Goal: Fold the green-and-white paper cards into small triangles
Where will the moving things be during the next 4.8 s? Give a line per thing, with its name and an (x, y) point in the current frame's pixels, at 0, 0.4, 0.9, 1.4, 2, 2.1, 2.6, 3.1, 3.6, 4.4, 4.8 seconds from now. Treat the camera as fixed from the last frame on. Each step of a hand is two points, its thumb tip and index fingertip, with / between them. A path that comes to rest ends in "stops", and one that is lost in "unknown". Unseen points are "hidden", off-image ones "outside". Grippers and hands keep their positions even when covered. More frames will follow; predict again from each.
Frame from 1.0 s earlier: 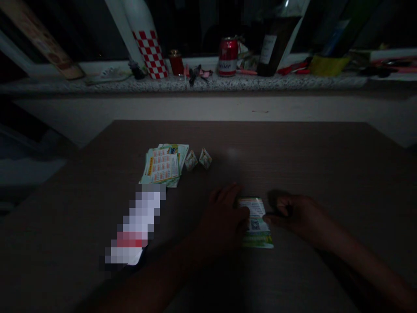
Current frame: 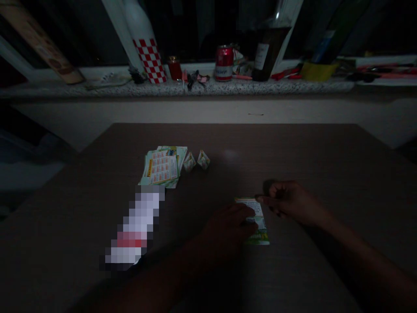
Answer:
green-and-white paper card: (253, 221) (255, 221) (254, 222) (252, 217) (253, 212) (254, 211) (255, 215) (253, 214) (254, 210) stops
left hand: (250, 235)/(258, 229) (248, 234)/(258, 229) (248, 233)/(258, 231) (242, 211)/(239, 205) (249, 211)/(247, 208) (250, 212)/(249, 211) (252, 212)/(250, 214) (241, 203)/(240, 204) (242, 208)/(245, 205) (251, 221)/(251, 227) (245, 219)/(244, 226)
right hand: (260, 199)/(276, 200) (267, 224)/(275, 221) (263, 228)/(256, 200) (261, 211)/(258, 201) (262, 216)/(258, 212) (260, 216)/(257, 212) (260, 219)/(259, 221) (263, 221)/(262, 223) (267, 216)/(265, 217) (272, 209)/(274, 212) (282, 199)/(285, 202)

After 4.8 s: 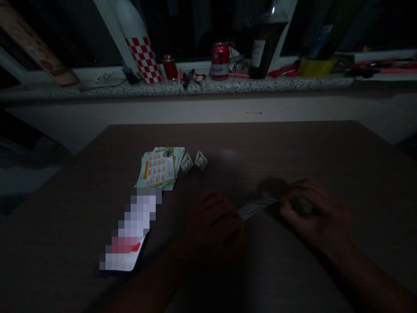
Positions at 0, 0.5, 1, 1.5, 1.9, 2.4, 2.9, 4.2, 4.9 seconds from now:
green-and-white paper card: (254, 209) (248, 198) (249, 209) (256, 211) (253, 206) (253, 211) (255, 206) (258, 240) (260, 233)
left hand: (242, 221)/(242, 229) (262, 232)/(260, 220) (246, 211)/(246, 202) (253, 223)/(253, 225) (244, 220)/(243, 226) (249, 219)/(249, 219) (230, 201)/(230, 205) (249, 219)/(249, 228) (257, 229)/(258, 226)
right hand: (281, 200)/(284, 203) (262, 214)/(254, 199) (264, 214)/(256, 209) (266, 215)/(267, 217) (280, 201)/(281, 203) (261, 220)/(261, 221) (271, 217)/(270, 223) (269, 260)/(267, 244) (259, 234)/(265, 221)

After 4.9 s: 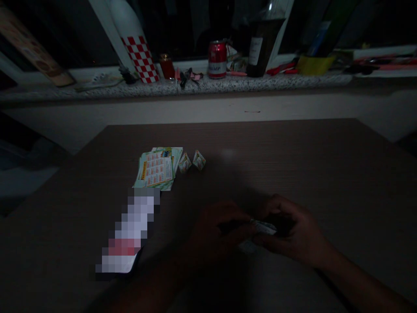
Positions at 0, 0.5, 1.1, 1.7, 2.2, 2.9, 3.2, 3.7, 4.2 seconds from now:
green-and-white paper card: (257, 233) (255, 224) (255, 225) (255, 224) (251, 221) (251, 224) (250, 224) (249, 221) (246, 216)
left hand: (255, 230)/(256, 227) (247, 221)/(251, 219) (249, 224)/(250, 219) (249, 226)/(251, 222) (245, 222)/(251, 219) (243, 222)/(246, 219) (242, 219)/(245, 219) (242, 216)/(244, 217) (237, 210)/(238, 211)
right hand: (257, 234)/(263, 221) (262, 223)/(259, 214) (260, 222)/(258, 216) (260, 223)/(257, 217) (264, 223)/(259, 223) (267, 220)/(263, 220) (264, 220)/(261, 214) (263, 218)/(257, 216) (260, 216)/(256, 215)

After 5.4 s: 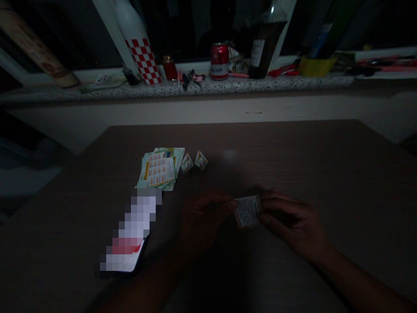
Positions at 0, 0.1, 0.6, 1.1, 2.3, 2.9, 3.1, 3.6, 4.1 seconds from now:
green-and-white paper card: (247, 211) (247, 209) (245, 204) (246, 202) (253, 215) (255, 222) (255, 222) (256, 224) (254, 219)
left hand: (234, 203)/(236, 204) (234, 203)/(235, 204) (232, 200)/(232, 201) (231, 199)/(229, 200) (250, 227)/(256, 228) (252, 230)/(255, 234) (252, 231)/(256, 235) (253, 233)/(256, 238) (245, 226)/(247, 229)
right hand: (260, 216)/(257, 216) (261, 216)/(257, 218) (262, 215)/(259, 218) (262, 213)/(260, 215) (258, 225)/(258, 228) (260, 230)/(261, 234) (259, 231)/(261, 236) (261, 234)/(264, 238) (272, 225)/(274, 231)

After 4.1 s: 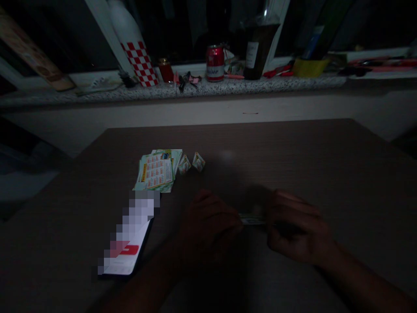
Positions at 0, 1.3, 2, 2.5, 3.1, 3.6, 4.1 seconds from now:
left hand: (241, 225)/(243, 229) (244, 229)/(243, 232) (221, 219)/(223, 219) (239, 218)/(241, 215) (242, 224)/(244, 221) (242, 225)/(244, 224) (240, 222)/(237, 228)
right hand: (268, 224)/(269, 230) (255, 233)/(253, 237) (264, 225)/(260, 227) (261, 219)/(259, 218) (263, 220)/(262, 221) (262, 225)/(259, 227) (259, 233)/(255, 234)

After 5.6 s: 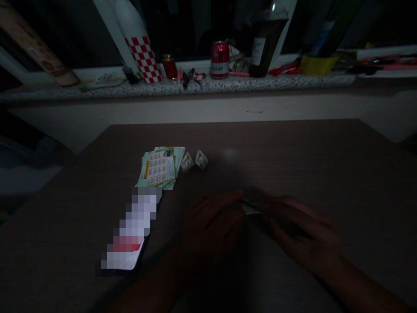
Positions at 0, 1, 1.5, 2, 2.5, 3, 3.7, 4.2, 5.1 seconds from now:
green-and-white paper card: (251, 207) (249, 204) (249, 211) (246, 219) (244, 219) (245, 216) stops
left hand: (240, 218)/(244, 217) (247, 233)/(251, 233) (240, 241)/(251, 237) (235, 241)/(245, 236) (233, 239)/(238, 237) (234, 223)/(234, 224) (234, 215)/(232, 217) stops
right hand: (267, 219)/(261, 213) (263, 226)/(249, 208) (259, 222)/(253, 215) (255, 226)/(243, 215) (253, 229)/(239, 217) (254, 230)/(240, 219) (249, 224)/(244, 215) (254, 226)/(245, 214) (252, 228)/(237, 215)

